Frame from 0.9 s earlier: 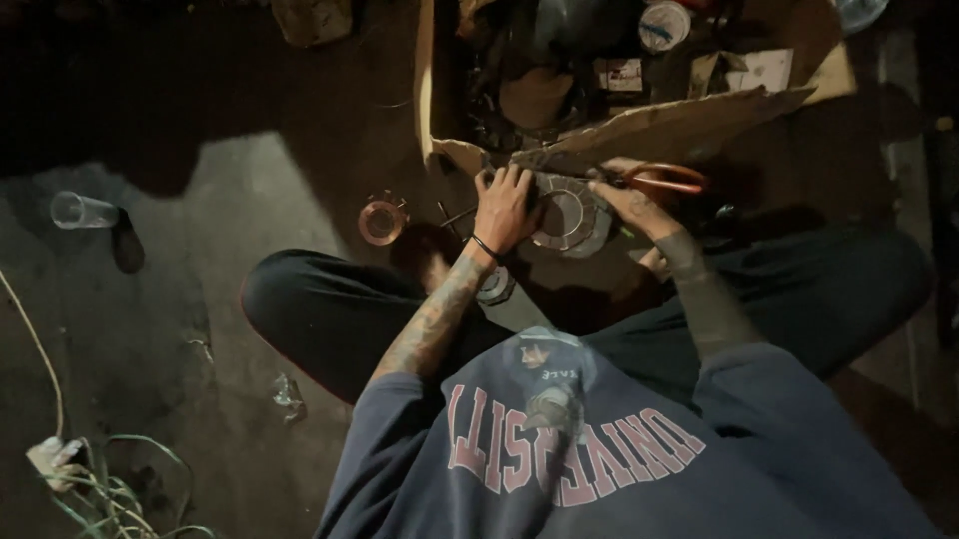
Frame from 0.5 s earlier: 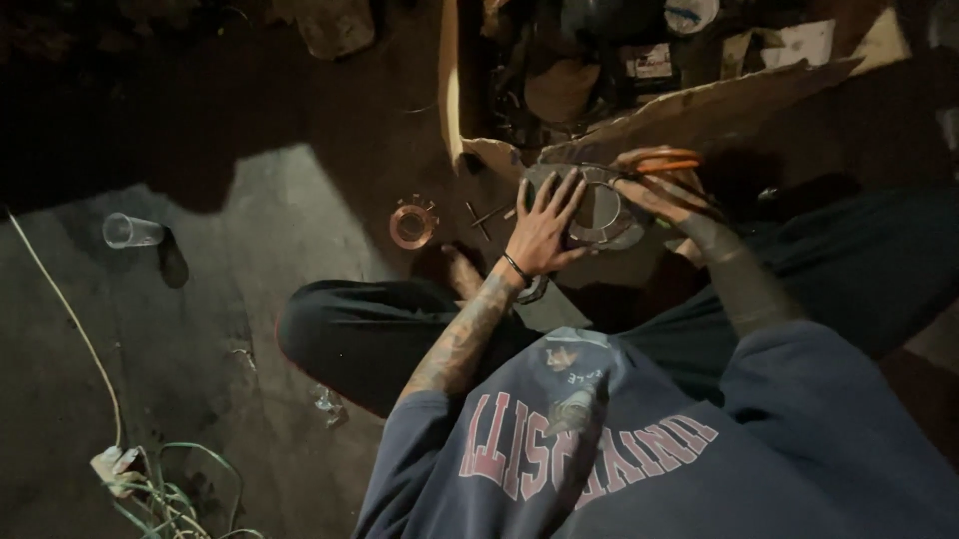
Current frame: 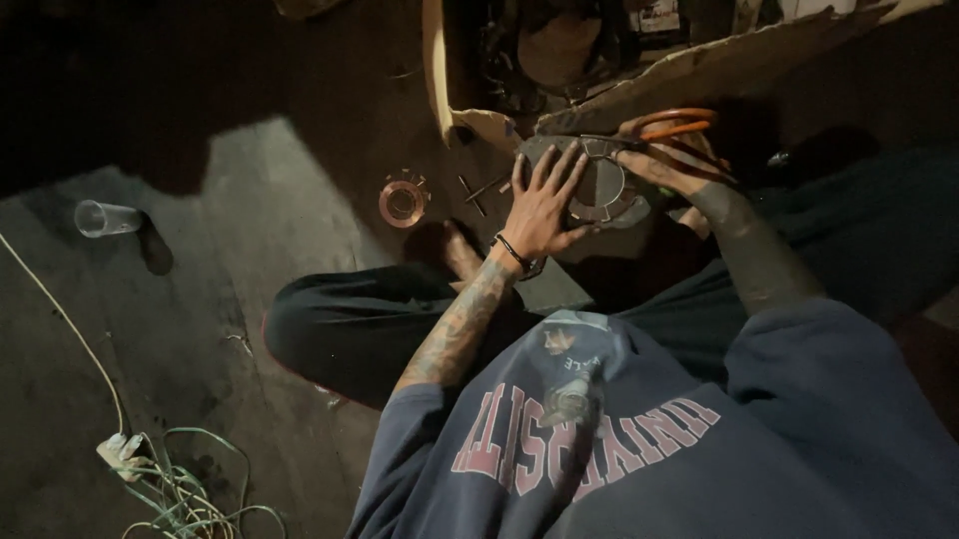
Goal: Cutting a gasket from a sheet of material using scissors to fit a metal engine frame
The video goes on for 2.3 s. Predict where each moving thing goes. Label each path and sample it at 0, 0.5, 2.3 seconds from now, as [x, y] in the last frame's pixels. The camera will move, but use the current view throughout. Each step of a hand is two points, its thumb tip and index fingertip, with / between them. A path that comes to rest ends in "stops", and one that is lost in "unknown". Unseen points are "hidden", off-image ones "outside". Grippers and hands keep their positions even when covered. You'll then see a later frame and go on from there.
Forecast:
right hand: [626, 163]/[628, 142] [615, 157]/[613, 127] [669, 129]/[638, 123]

